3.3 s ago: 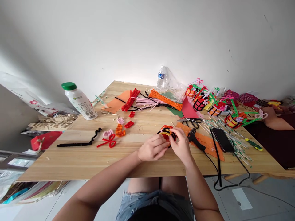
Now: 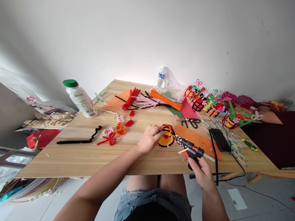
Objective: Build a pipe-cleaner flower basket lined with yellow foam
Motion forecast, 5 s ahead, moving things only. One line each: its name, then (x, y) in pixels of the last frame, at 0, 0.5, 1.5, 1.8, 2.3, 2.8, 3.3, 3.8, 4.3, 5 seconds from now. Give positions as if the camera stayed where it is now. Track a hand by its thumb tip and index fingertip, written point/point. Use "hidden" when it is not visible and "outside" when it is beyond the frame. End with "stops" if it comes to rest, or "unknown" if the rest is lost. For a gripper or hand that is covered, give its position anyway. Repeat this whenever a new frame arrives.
black hot glue gun: (190, 149) (183, 148) (184, 148) (184, 149) (185, 150) (187, 155) (214, 145) (191, 134) (192, 142) (197, 151)
right hand: (189, 158)/(183, 154) (181, 156)/(177, 150) (183, 158)/(180, 154) (184, 158)/(181, 155) (184, 160)/(181, 157) (186, 162)/(182, 155) (207, 149)/(203, 144) (197, 140)/(193, 134) (200, 150)/(195, 143) (173, 139)/(174, 132)

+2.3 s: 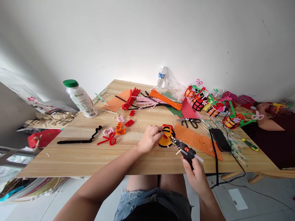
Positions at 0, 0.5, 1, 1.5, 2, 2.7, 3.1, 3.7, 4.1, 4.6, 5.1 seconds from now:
black hot glue gun: (185, 150) (187, 155) (214, 145) (191, 134) (193, 142) (197, 151) stops
right hand: (184, 160)/(182, 157) (186, 162)/(182, 155) (207, 149)/(203, 144) (197, 140)/(193, 134) (200, 150)/(195, 143) (173, 139)/(174, 132) (170, 135)/(168, 132) (174, 136)/(172, 135) stops

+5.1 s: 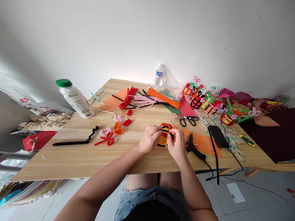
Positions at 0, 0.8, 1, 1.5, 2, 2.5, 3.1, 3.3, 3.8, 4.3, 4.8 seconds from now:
left hand: (161, 134)/(164, 133) (161, 133)/(164, 132) (161, 133)/(164, 133) (161, 134)/(164, 133) (161, 134)/(164, 133) (159, 136)/(163, 130) (158, 132)/(159, 133) (158, 132)/(159, 133) (159, 132)/(160, 133) (160, 133)/(160, 132) (159, 130)/(158, 129)
right hand: (170, 135)/(169, 132) (171, 134)/(169, 132) (171, 135)/(168, 132) (171, 135)/(169, 132) (171, 135)/(169, 132) (171, 135)/(169, 131) (172, 136)/(170, 132) (172, 136)/(170, 132) (172, 136)/(170, 132) (173, 136)/(170, 132) (176, 133)/(176, 130)

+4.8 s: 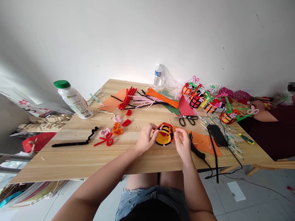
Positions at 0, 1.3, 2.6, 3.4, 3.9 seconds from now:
pipe-cleaner basket with yellow foam lining: (164, 134) (163, 133) (163, 130) (155, 124) (156, 123)
left hand: (158, 130)/(158, 129) (154, 127)/(156, 120) (139, 113)/(143, 114) (139, 115)/(141, 117) (141, 116)/(142, 117)
right hand: (175, 133)/(175, 130) (176, 133)/(173, 131) (164, 122)/(163, 121) (150, 113)/(157, 113) (162, 113)/(161, 113)

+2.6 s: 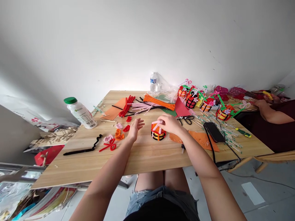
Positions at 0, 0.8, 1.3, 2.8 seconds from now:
pipe-cleaner basket with yellow foam lining: (158, 130) (151, 126) stops
left hand: (136, 118)/(141, 119) (138, 120)/(140, 121) (139, 120)/(140, 121) (168, 153)/(167, 132)
right hand: (159, 124)/(158, 123) (146, 117)/(153, 116) (157, 116)/(156, 115) (201, 136)/(197, 128)

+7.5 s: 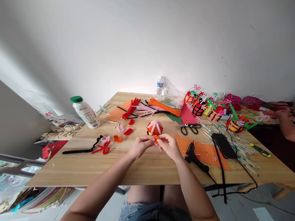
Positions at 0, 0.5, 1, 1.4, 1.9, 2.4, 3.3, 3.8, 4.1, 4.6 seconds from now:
folded orange pipe-cleaner piece: (156, 141) (156, 141) (156, 143) (157, 141) (158, 139) (155, 146) (156, 140) (153, 146) (157, 141) (154, 141)
left hand: (156, 140)/(158, 140) (157, 141)/(158, 140) (158, 144)/(156, 144) (156, 140)/(156, 140) (158, 139)/(155, 141) (156, 146)/(154, 147) (156, 140)/(156, 137) (155, 147)/(156, 135) (160, 145)/(160, 143) (155, 144)/(155, 145)
right hand: (157, 139)/(158, 139) (158, 138)/(159, 140) (157, 140)/(155, 140) (159, 138)/(158, 138) (161, 137)/(161, 137) (158, 143)/(158, 143) (160, 140)/(160, 140) (154, 145)/(155, 145) (158, 140)/(158, 136) (157, 142)/(154, 142)

